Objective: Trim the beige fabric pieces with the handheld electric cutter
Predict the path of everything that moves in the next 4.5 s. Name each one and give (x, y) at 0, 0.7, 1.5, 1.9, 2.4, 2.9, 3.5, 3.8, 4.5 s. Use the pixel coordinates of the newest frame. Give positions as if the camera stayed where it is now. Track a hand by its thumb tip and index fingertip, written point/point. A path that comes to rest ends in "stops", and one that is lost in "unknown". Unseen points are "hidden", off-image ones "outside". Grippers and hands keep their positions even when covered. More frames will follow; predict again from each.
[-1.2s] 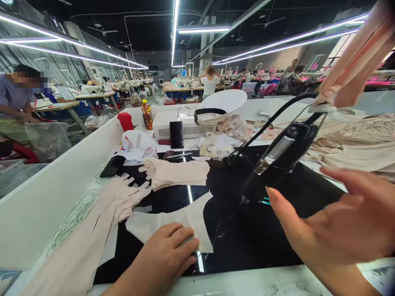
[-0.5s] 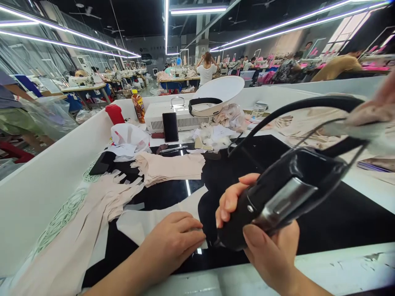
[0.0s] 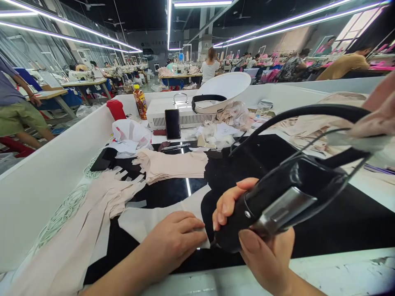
black handheld electric cutter: (281, 202) (282, 199) (282, 199) (282, 196) (276, 197) (269, 198) (277, 180) (269, 168) (258, 169)
pale beige curved fabric piece: (168, 221) (169, 222) (169, 222) (169, 221) (169, 221) (169, 220) (169, 233) (167, 233) (163, 234)
left hand: (202, 242)/(209, 242) (205, 239)/(207, 234) (205, 241)/(206, 236) (204, 239)/(206, 235) (204, 238)/(206, 235) (204, 238)/(206, 235) (199, 268)/(203, 270) unknown
right hand: (239, 226)/(240, 188) (238, 221)/(240, 189) (240, 223)/(242, 189) (241, 218)/(244, 186) (234, 211)/(239, 185) (233, 212)/(236, 187) (249, 190)/(253, 168) (248, 171)/(256, 156) (237, 174)/(246, 167)

